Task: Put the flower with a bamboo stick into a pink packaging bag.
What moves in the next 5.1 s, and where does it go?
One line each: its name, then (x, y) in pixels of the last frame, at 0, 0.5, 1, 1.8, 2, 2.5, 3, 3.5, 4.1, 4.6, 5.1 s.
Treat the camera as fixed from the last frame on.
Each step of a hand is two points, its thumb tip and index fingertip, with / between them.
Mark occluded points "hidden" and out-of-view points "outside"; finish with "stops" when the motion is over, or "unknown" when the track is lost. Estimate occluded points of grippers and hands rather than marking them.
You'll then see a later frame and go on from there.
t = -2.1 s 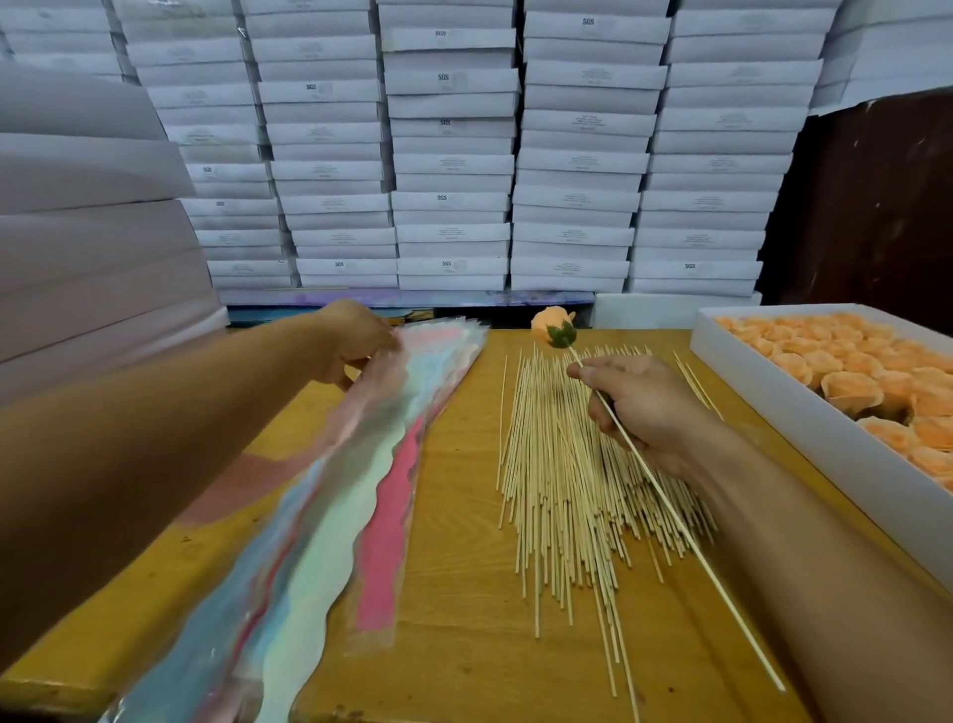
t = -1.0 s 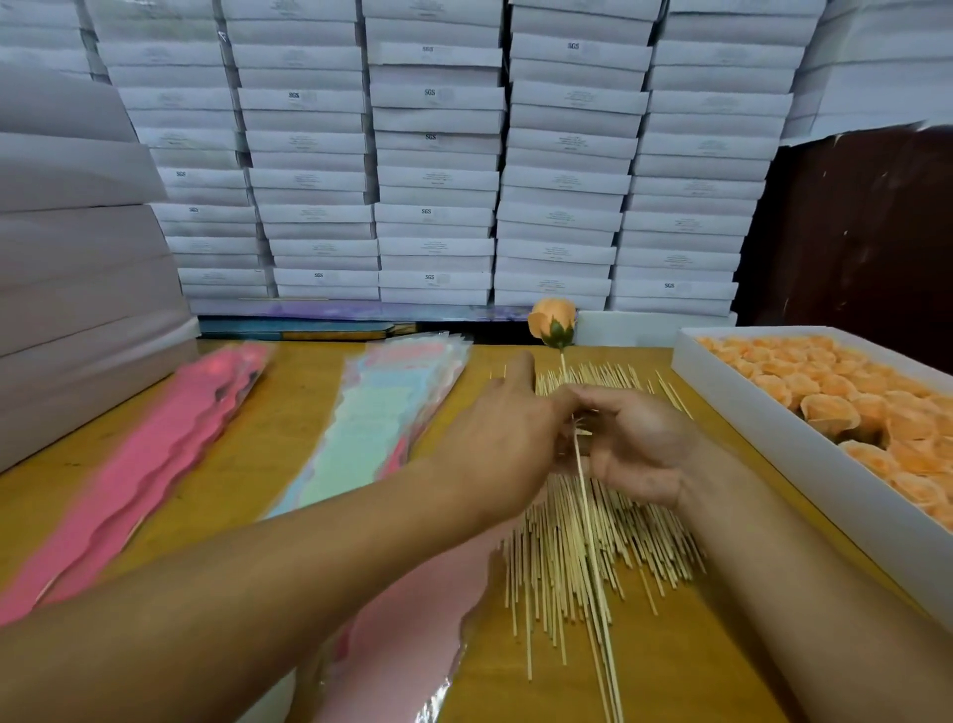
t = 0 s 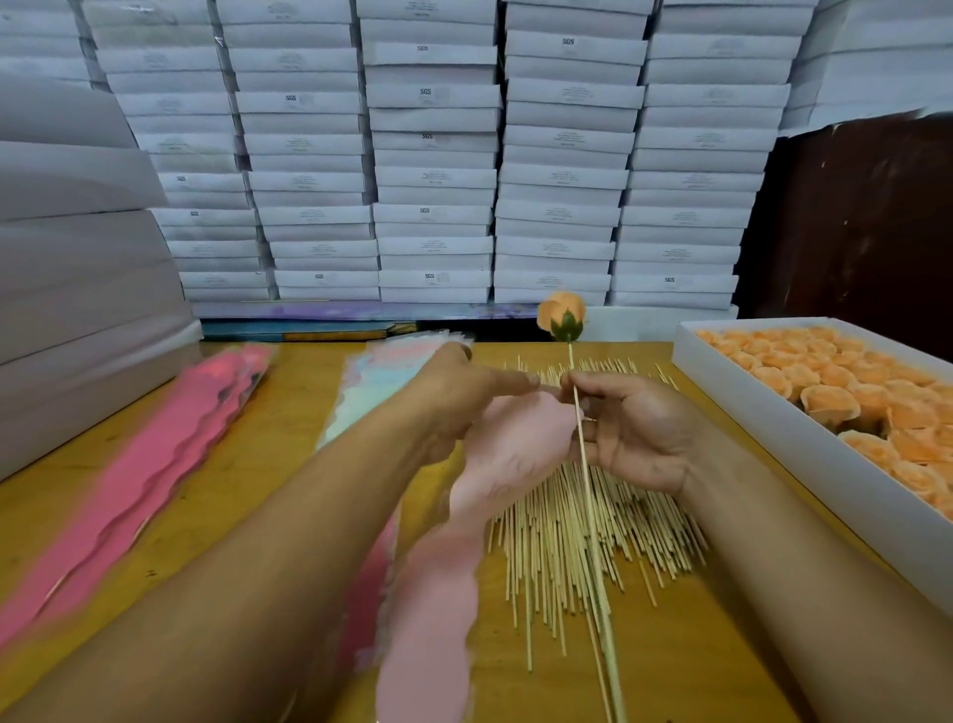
orange flower on a bamboo stick: (561, 316) (526, 324) (505, 365) (513, 337) (499, 361) (515, 349) (562, 323) (622, 224) (609, 224) (545, 269) (537, 330)
light pink packaging bag: (447, 552) (490, 543) (534, 560) (531, 565) (524, 567) (541, 566) (535, 567) (523, 576) (523, 579) (518, 574) (528, 566)
left hand: (537, 377)/(483, 357) (500, 384)/(477, 368) (483, 395)/(490, 398) (498, 395)/(479, 414) (488, 414)/(467, 374) (489, 402)/(494, 404) (481, 406)/(486, 408) (493, 424)/(506, 424) (502, 430)/(511, 430) (503, 417)/(511, 418) (509, 402)/(512, 406)
right hand: (563, 375)/(558, 390) (542, 404)/(536, 416) (531, 427)/(532, 442) (550, 423)/(556, 433) (541, 441)/(541, 453) (549, 421)/(546, 435) (589, 373)/(588, 388) (611, 272)/(608, 269) (600, 275)/(603, 273) (533, 327)/(526, 334) (527, 390)/(515, 379)

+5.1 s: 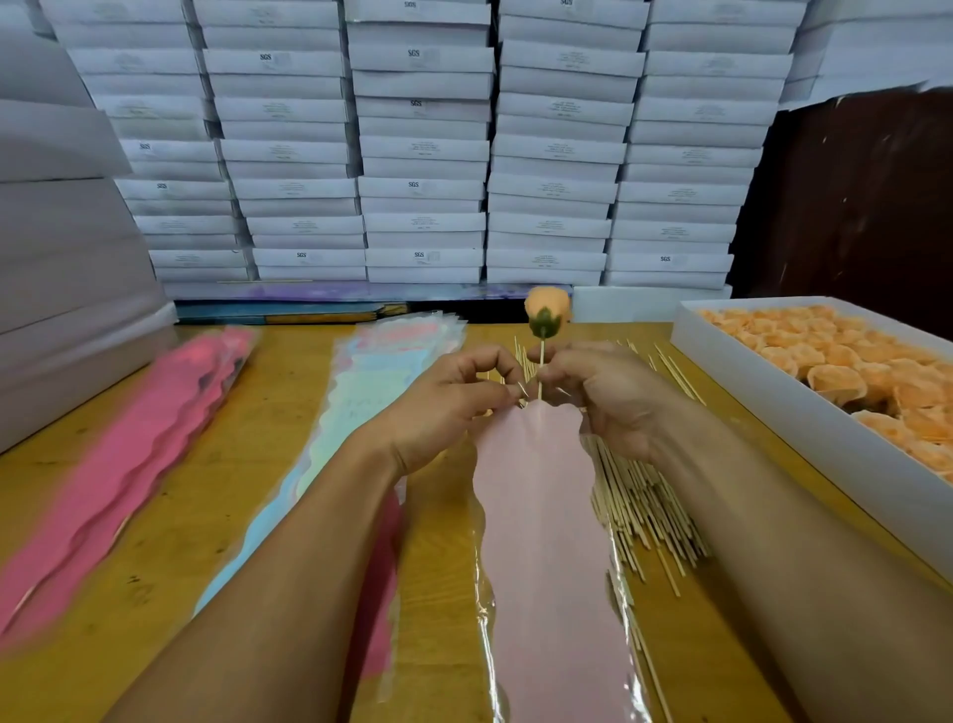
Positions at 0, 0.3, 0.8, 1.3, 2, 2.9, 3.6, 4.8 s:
orange flower on a bamboo stick: (546, 310) (545, 316) (534, 322) (553, 352) (538, 365) (536, 364) (529, 435) (448, 364)
light pink packaging bag: (545, 559) (539, 561) (562, 555) (549, 564) (521, 559) (541, 560) (471, 561) (492, 533)
left hand: (520, 387)/(524, 391) (522, 394)/(529, 397) (533, 392)/(536, 388) (537, 407)/(541, 404) (518, 387)/(525, 394) (516, 370)/(517, 380) (522, 367)/(519, 377) (409, 325)/(410, 330)
right hand: (535, 374)/(523, 362) (531, 353)/(524, 376) (548, 328)/(534, 376) (558, 339)/(543, 346) (535, 363)/(534, 356) (542, 351)/(527, 357) (544, 326)/(522, 398) (468, 485)/(486, 498)

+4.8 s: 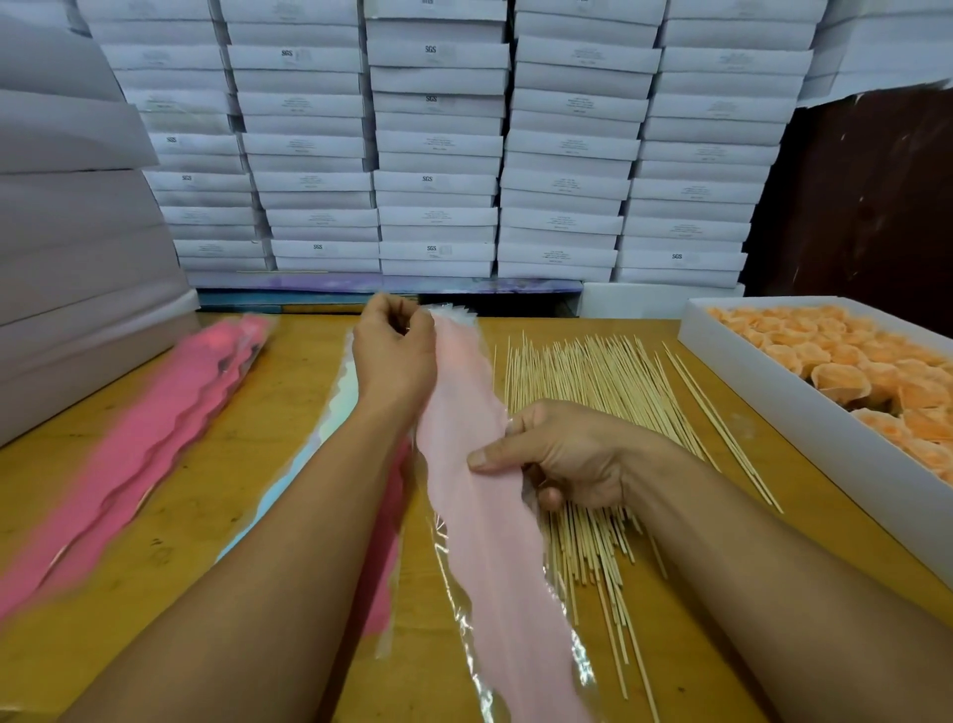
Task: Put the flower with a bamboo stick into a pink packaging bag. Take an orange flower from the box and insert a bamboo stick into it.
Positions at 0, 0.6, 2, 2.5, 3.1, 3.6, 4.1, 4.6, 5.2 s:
orange flower on a bamboo stick: (451, 352) (462, 338) (550, 311) (516, 217) (407, 167) (251, 285) (231, 318) hidden hidden
light pink packaging bag: (488, 514) (543, 524) (483, 509) (530, 441) (367, 362) (147, 452) (120, 453) (204, 352) (204, 352)
left hand: (416, 314)/(417, 319) (428, 310)/(427, 315) (523, 393)/(519, 386) (521, 317)/(512, 316) (399, 268)/(400, 265) (211, 373)/(206, 372) (185, 401)/(159, 378) (296, 330)/(277, 313) (543, 337)/(537, 339)
right hand: (467, 467)/(483, 479) (491, 442)/(494, 447) (544, 342)/(521, 382) unknown

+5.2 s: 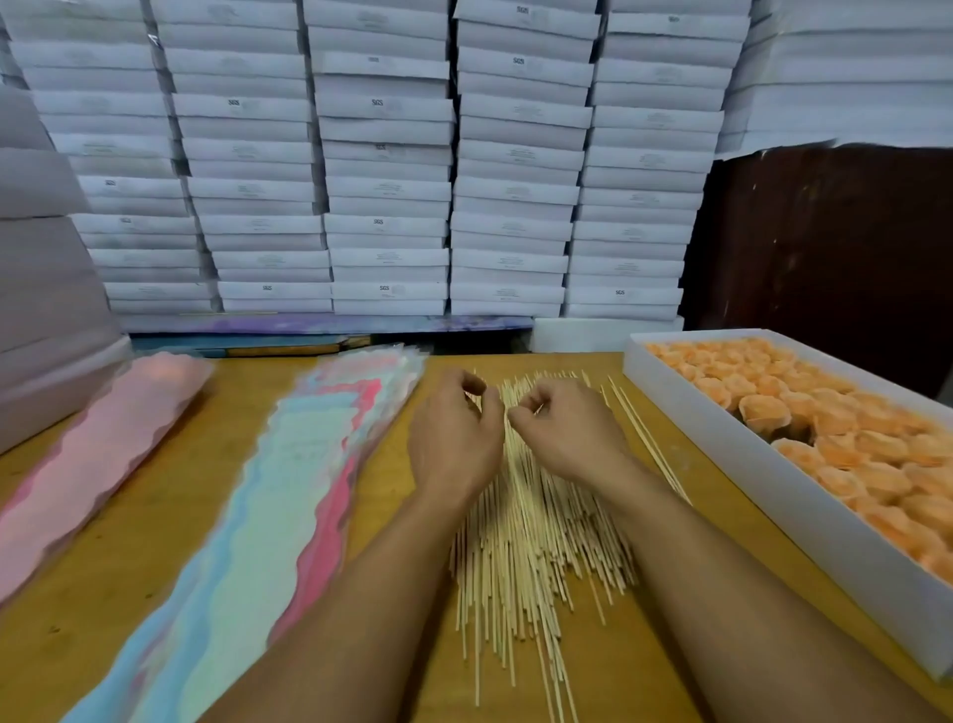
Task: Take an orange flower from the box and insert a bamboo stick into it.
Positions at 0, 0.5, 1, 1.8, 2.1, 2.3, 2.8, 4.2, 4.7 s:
orange flower head: (764, 413) (764, 413) (763, 414) (762, 408) (768, 390) (709, 345) (533, 399) (433, 352) (429, 347)
left hand: (486, 382)/(480, 384) (496, 383)/(487, 383) (499, 389)/(491, 392) (501, 396)/(496, 398) (502, 395)/(497, 398) (521, 397)/(517, 395) (547, 417)/(545, 391) (443, 352)/(458, 355) (434, 339)/(450, 346)
right hand: (512, 407)/(521, 423) (720, 361)/(734, 359) (735, 434)/(786, 424) (771, 420)/(783, 423) (762, 385)/(796, 389) (705, 346)/(725, 356) (526, 399)/(551, 407) (503, 412)/(470, 434) (486, 413)/(449, 370)

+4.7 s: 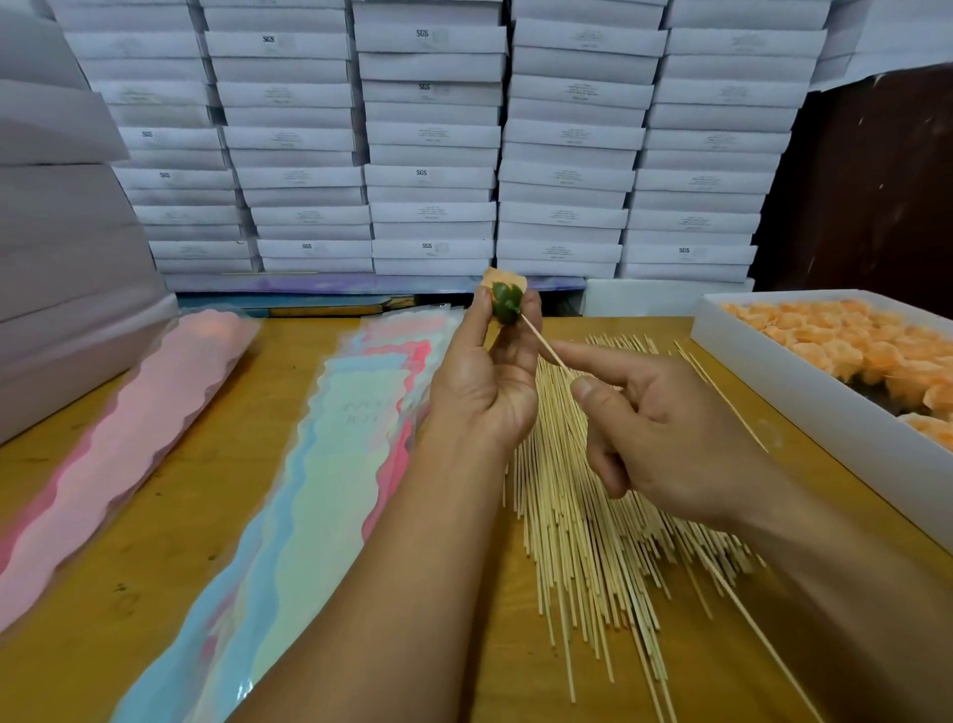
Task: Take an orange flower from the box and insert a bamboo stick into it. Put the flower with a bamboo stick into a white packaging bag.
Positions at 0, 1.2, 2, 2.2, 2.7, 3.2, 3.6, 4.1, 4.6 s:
orange flower head: (505, 295) (515, 295) (524, 298) (527, 322) (602, 313) (583, 320) (573, 325) (615, 293) (567, 321)
bamboo stick: (667, 513) (679, 508) (693, 523) (697, 515) (707, 510) (695, 517) (687, 520) (612, 520) (610, 523)
white packaging bag: (325, 514) (325, 514) (325, 514) (325, 514) (296, 537) (279, 550) (320, 516) (578, 580) (551, 562)
left hand: (503, 289)/(521, 297) (518, 290)/(531, 293) (529, 300)/(510, 295) (522, 319)/(507, 309) (483, 299)/(485, 313) (374, 394)/(353, 417) (396, 319)/(388, 341) (551, 389)/(540, 393) (544, 368)/(478, 322)
right hand: (572, 372)/(530, 322) (580, 371)/(539, 317) (587, 365)/(555, 315) (587, 378)/(551, 366) (631, 367)/(605, 373) (618, 374)/(594, 381) (609, 379)/(584, 389) (603, 372)/(595, 379) (579, 400)/(568, 416)

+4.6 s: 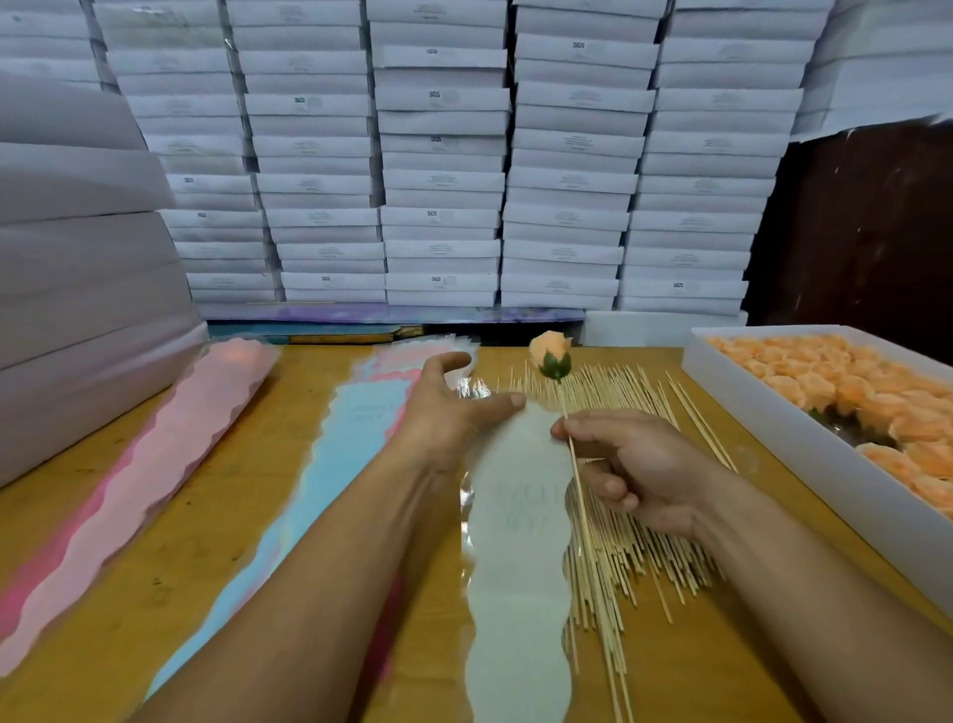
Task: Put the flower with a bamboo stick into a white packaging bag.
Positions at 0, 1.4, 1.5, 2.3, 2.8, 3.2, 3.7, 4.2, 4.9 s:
orange flower head: (551, 355) (565, 361) (585, 334) (625, 253) (577, 277) (529, 304) (541, 335) (537, 364) (539, 384)
bamboo stick: (587, 537) (671, 552) (656, 496) (578, 352) (549, 371) (524, 402) (534, 409) hidden hidden
white packaging bag: (518, 559) (537, 585) (535, 590) (415, 567) (457, 579) (499, 584) (517, 589) (504, 600) (476, 593)
left hand: (530, 396)/(474, 354) (495, 416)/(508, 421) (502, 421)/(513, 426) (507, 432)/(520, 433) (518, 422)/(527, 423) (520, 413)/(528, 414) (526, 411)/(523, 410) (527, 409)/(524, 413) (513, 395)/(510, 399)
right hand: (561, 425)/(551, 439) (586, 407)/(574, 417) (593, 374)/(584, 382) (612, 290)/(596, 288) (566, 316)/(553, 317) (516, 361)/(510, 368) (528, 365)/(511, 386) (524, 409)/(518, 396) (520, 380)/(515, 376)

